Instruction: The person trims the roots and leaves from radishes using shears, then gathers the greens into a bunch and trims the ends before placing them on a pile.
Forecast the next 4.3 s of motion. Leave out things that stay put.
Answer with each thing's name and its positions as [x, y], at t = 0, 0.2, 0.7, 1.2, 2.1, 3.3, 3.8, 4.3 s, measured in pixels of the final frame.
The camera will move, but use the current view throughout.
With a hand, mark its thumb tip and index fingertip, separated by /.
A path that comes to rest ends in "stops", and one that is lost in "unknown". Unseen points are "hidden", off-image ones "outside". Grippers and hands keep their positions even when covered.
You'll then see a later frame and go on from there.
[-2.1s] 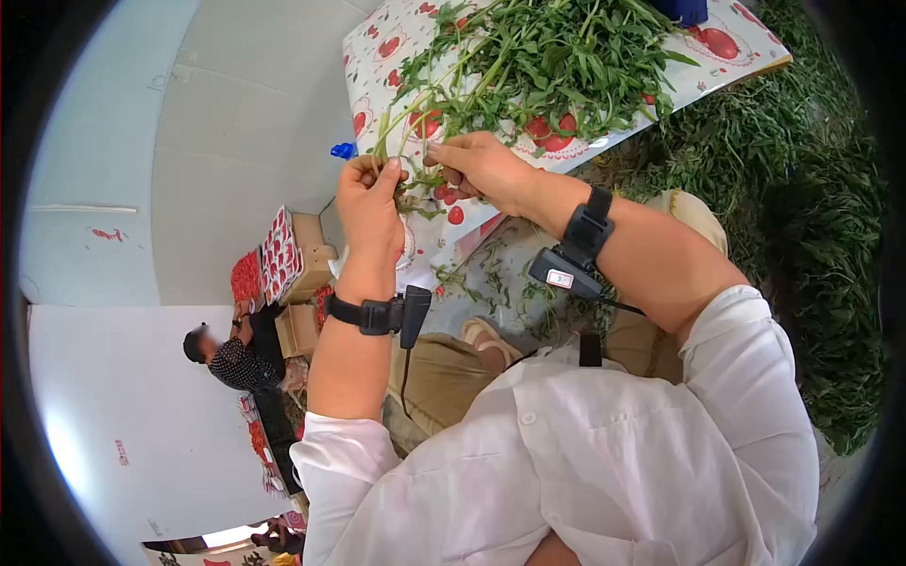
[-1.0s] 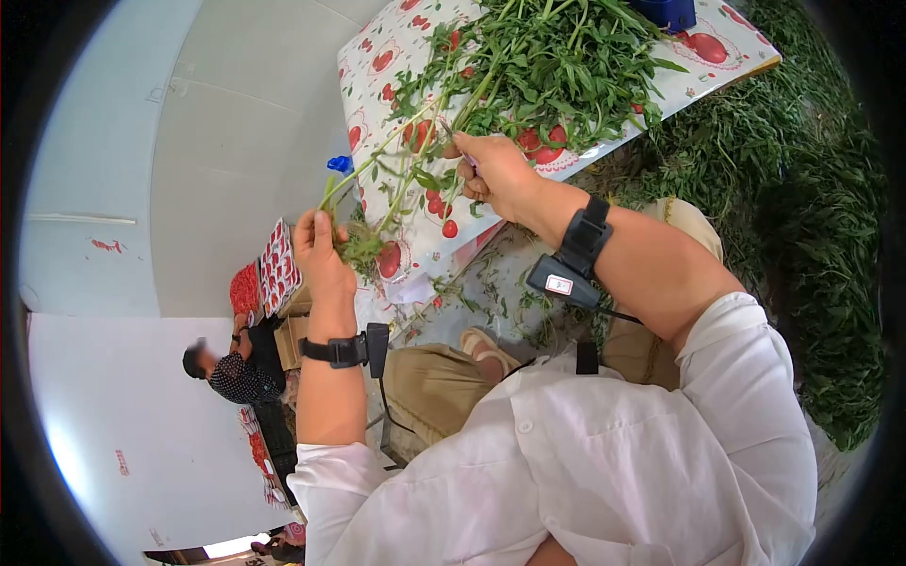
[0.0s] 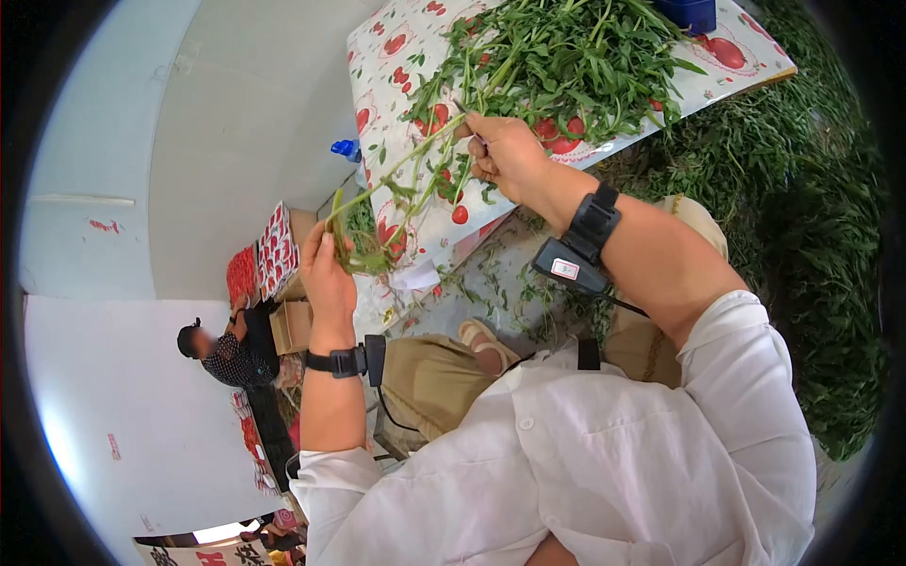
small pink-handled shears: [471, 127] [486, 138] [451, 129] [439, 140] [441, 143] [488, 116] [484, 121] [486, 108]
green stalk with root: [330, 219] [335, 179] [369, 151] [417, 154] [418, 162] [426, 233] [407, 235] [420, 208]
left hand: [327, 235]/[329, 221] [335, 209]/[332, 186] [375, 160]/[365, 138] [434, 157]/[395, 115] [436, 162]/[405, 119] [436, 253]/[426, 242] [427, 230]/[413, 223] [436, 215]/[423, 212]
right hand: [471, 117]/[459, 135] [479, 115]/[463, 133] [458, 124]/[451, 147] [447, 149]/[450, 159] [447, 147]/[448, 153] [487, 109]/[478, 127] stops

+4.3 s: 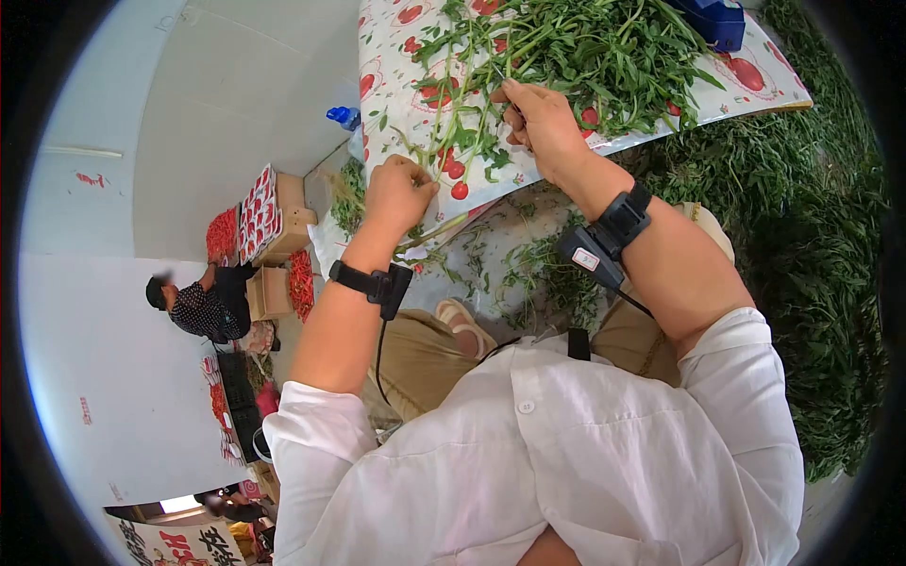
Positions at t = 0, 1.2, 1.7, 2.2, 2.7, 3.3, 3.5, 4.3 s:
small pink-handled shears: [505, 83] [504, 91] [529, 51] [496, 92] [474, 91] [486, 82] [499, 80] [532, 64]
green stalk with root: [419, 178] [446, 154] [444, 148] [406, 128] [378, 139] [377, 139] [390, 141] [406, 135]
left hand: [435, 187]/[421, 183] [469, 146]/[465, 140] [458, 163]/[447, 151] [413, 132]/[410, 130] [393, 152]/[389, 142] [402, 151]/[404, 140] [424, 152]/[431, 143] [405, 143]/[406, 135]
right hand: [508, 84]/[493, 101] [475, 102]/[477, 116] [504, 65]/[508, 74] [501, 93]/[485, 115] [486, 91]/[470, 114] [490, 83]/[482, 105] [478, 94]/[488, 112] [505, 77]/[503, 84]

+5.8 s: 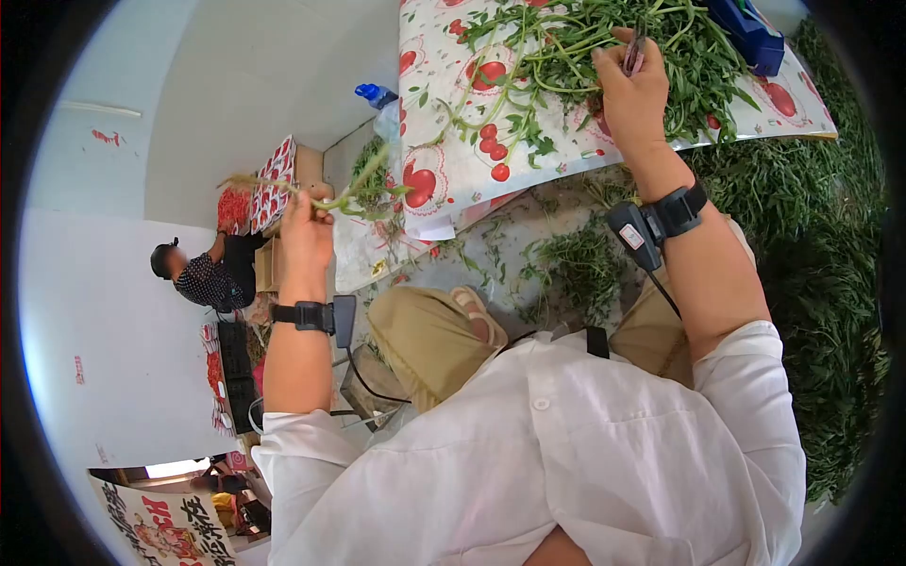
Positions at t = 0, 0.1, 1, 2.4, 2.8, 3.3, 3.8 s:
small pink-handled shears: [634, 50] [625, 53] [595, 63] [603, 67] [577, 104] [562, 110] [567, 190]
long branching leafy stem: [467, 93] [467, 93] [467, 93] [468, 59] [392, 80] [268, 177] [408, 194]
left hand: [301, 193]/[306, 190] [284, 202]/[289, 199] [420, 124]/[416, 119] [442, 111]/[439, 107] [353, 175]/[359, 184] [264, 301]/[275, 304] [360, 236]/[374, 230]
right hand: [598, 52]/[611, 37] [590, 57]/[601, 41] [567, 77]/[566, 64] [580, 80]/[579, 71] [562, 120]/[557, 111] [548, 128]/[544, 120] [563, 167]/[551, 192]

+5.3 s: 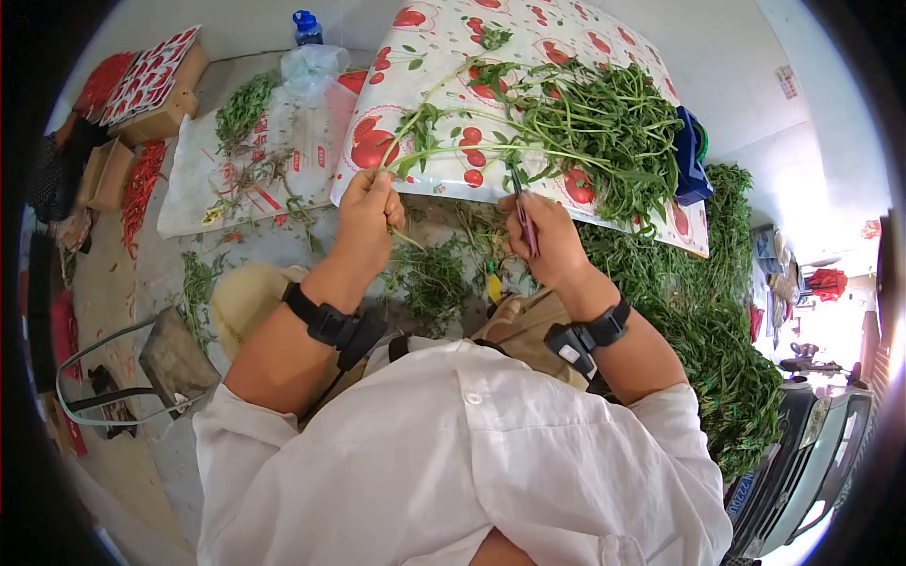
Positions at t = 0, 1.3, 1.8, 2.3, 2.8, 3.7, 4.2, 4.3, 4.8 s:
small pink-handled shears: [522, 212] [532, 163] [534, 165] [539, 99] [535, 134] [545, 125] [464, 158] [463, 150] [489, 125]
long branching leafy stem: [442, 149] [437, 131] [438, 124] [454, 111] [449, 126] [443, 119] [438, 155] [438, 152] [452, 134]
left hand: [384, 170]/[391, 176] [371, 162]/[381, 168] [364, 158]/[373, 165] [386, 160]/[394, 161] [394, 174]/[401, 172] [386, 172]/[398, 170] [419, 167]/[439, 180] [423, 168]/[441, 180] [436, 185]/[446, 182]
right hand: [526, 195]/[505, 210] [521, 138]/[508, 154] [534, 140]/[513, 153] [540, 86]/[522, 98] [532, 114]/[519, 133] [546, 107]/[527, 119] [465, 139]/[441, 153] [464, 129]/[438, 143] [496, 103]/[462, 112]

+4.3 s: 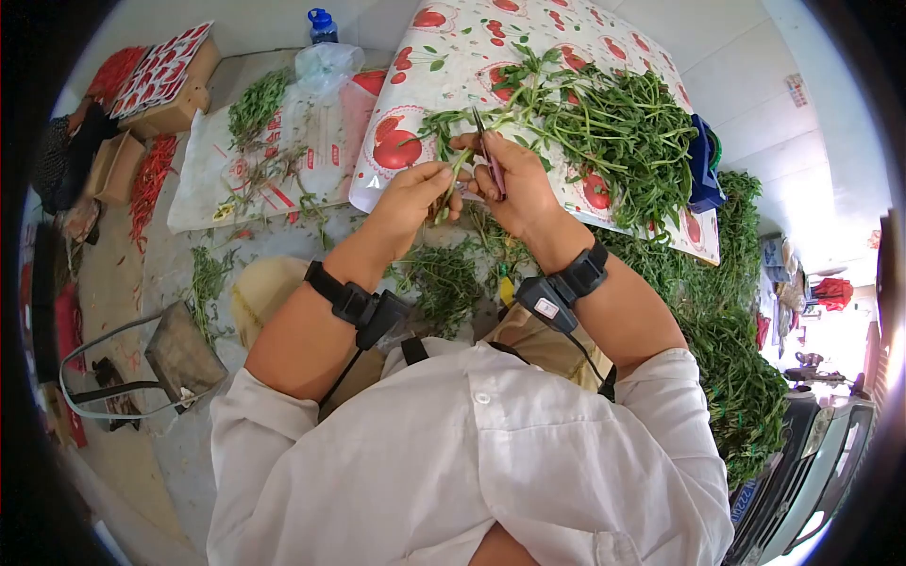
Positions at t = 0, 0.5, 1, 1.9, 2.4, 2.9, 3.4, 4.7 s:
small pink-handled shears: [488, 153] [515, 129] [533, 131] [545, 157] [554, 137] [489, 189] [480, 183] [554, 231]
long branching leafy stem: [463, 154] [478, 137] [495, 137] [508, 157] [489, 139] [491, 142] [488, 140] [505, 110]
left hand: [448, 170]/[465, 182] [461, 187]/[470, 185] [462, 187]/[477, 186] [461, 185]/[466, 181] [458, 179]/[461, 176] [461, 178]/[463, 175] [463, 185]/[465, 187] [469, 123]/[470, 106]
right hand: [490, 133]/[464, 145] [522, 108]/[488, 116] [543, 111]/[514, 113] [547, 138]/[527, 128] [558, 124]/[542, 122] [492, 204]/[487, 206] [488, 191]/[481, 204] [564, 241]/[551, 249]

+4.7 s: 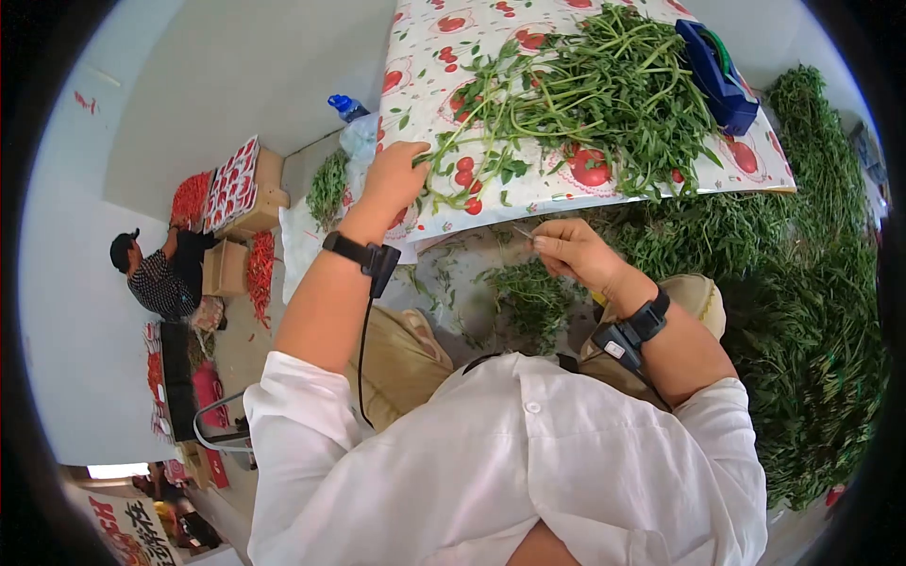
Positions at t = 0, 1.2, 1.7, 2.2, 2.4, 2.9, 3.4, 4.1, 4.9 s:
small pink-handled shears: [525, 235] [543, 235] [555, 225] [573, 217] [571, 217] [566, 219] [567, 218] [563, 219] [558, 221]
long branching leafy stem: [456, 137] [466, 134] [579, 8] hidden hidden hidden hidden hidden hidden
handful of leafy greens: hidden hidden hidden [557, 81] [556, 80] [521, 2] outside outside outside
left hand: [427, 166]/[424, 151] [473, 113]/[473, 111] outside [535, 116]/[534, 62] [536, 93]/[541, 56] [504, 23]/[496, 15] outside outside outside
right hand: [536, 242]/[532, 253] [558, 247]/[549, 257] [571, 237]/[556, 242] [590, 228]/[579, 243] [588, 229]/[574, 240] [582, 231]/[564, 237] [582, 231]/[565, 235] [579, 232]/[563, 237] [572, 234]/[555, 236]

